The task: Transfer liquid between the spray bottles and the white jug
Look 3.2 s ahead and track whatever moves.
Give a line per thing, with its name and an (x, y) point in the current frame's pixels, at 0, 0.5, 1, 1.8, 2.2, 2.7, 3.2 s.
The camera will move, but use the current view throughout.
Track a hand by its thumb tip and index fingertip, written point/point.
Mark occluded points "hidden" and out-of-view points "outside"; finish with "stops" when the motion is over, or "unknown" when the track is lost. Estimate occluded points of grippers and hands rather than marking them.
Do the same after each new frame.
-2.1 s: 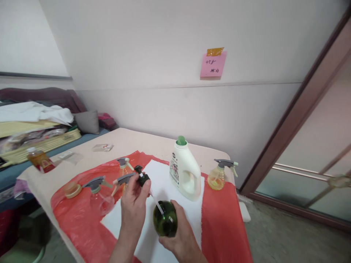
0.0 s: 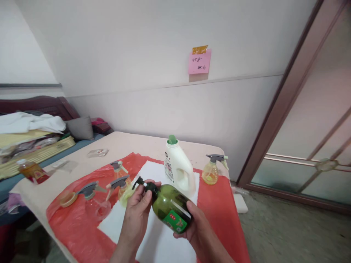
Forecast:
dark green bottle: (172, 208) (166, 211) (166, 212) (168, 216) (163, 209) (168, 217) (165, 212)
left hand: (150, 189)/(152, 183) (144, 186)/(143, 181) (143, 185)/(144, 181) (149, 187)/(152, 185) (144, 185)/(147, 183) (147, 188)/(151, 184) (145, 186)/(148, 184)
right hand: (185, 200)/(175, 197) (181, 204)/(170, 199) (180, 204)/(166, 203) (182, 202)/(160, 215) (177, 210)/(167, 200) (183, 205)/(155, 232) (173, 217)/(167, 203)

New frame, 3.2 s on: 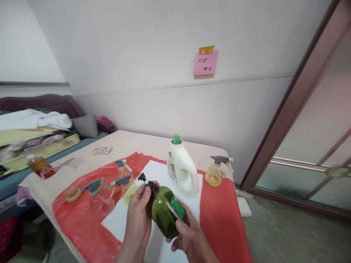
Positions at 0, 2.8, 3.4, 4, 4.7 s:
dark green bottle: (168, 212) (207, 188) stops
black pump head with tube: (148, 183) (212, 176) stops
pale green clear spray bottle: (129, 193) (129, 193) (167, 209) (174, 215) (168, 216)
grey spray head with pink trigger: (122, 181) (122, 181) (142, 184) (149, 181) (150, 178)
left hand: (150, 185)/(152, 183) (124, 182)/(121, 173) (137, 179)/(139, 178) (155, 183)/(162, 182) (153, 183)/(155, 182)
right hand: (177, 217)/(171, 202) (198, 199)/(207, 184) (186, 200)/(175, 198) (185, 202)/(166, 215) (169, 236)/(171, 200)

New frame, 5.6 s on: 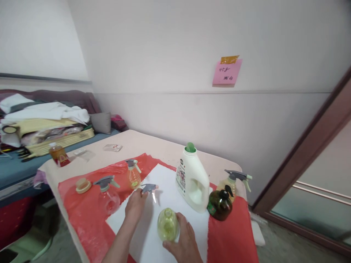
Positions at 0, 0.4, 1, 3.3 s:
white jug with green spout: (192, 179) (192, 179) (192, 178) (255, 227)
left hand: (147, 192)/(146, 196) (149, 189)/(145, 186) (157, 188)/(156, 186) (187, 210)/(196, 209)
right hand: (169, 244)/(175, 214) (221, 210)/(223, 205) (198, 194)/(203, 188) unknown

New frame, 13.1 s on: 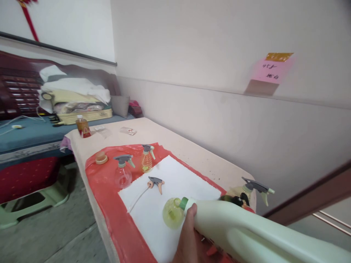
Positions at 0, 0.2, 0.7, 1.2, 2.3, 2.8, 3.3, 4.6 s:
pale green clear spray bottle: (173, 213) (173, 213) (173, 213) (173, 213) (173, 213) (173, 213) (172, 210) (216, 221)
grey spray head with pink trigger: (156, 183) (156, 183) (156, 183) (156, 183) (156, 183) (153, 180) (155, 154) (184, 177)
white jug with green spout: (261, 237) (262, 237) (261, 224) (226, 201) (187, 171) stops
left hand: (192, 203)/(206, 212) (192, 201)/(206, 210) (195, 192)/(200, 181) (198, 202)/(197, 171) (161, 170)/(159, 165) (152, 179)/(149, 180) (161, 162)/(158, 161) (192, 180)/(190, 175)

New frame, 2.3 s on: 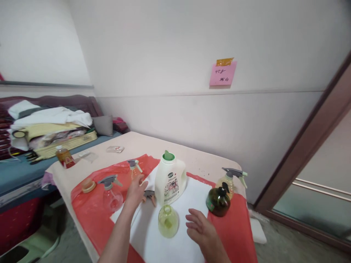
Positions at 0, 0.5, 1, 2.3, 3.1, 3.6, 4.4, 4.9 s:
pale green clear spray bottle: (168, 221) (168, 221) (166, 219) (196, 217) (203, 220) (197, 229) (189, 230) (197, 233)
grey spray head with pink trigger: (149, 195) (144, 194) (132, 169) (162, 183) (173, 189) (173, 186) (171, 186) (189, 197)
left hand: (150, 182)/(147, 177) (143, 193)/(139, 195) (137, 175)/(137, 175) (168, 185)/(168, 180) (179, 193)/(181, 187) (178, 192)/(178, 185) (179, 197)/(172, 186) (195, 209)/(187, 201)
right hand: (190, 226)/(189, 212) (177, 241)/(180, 211) (166, 233)/(173, 207) (200, 235)/(205, 206) (203, 237)/(207, 206) (218, 216)/(202, 210) (178, 254)/(189, 210) (197, 229)/(192, 208)

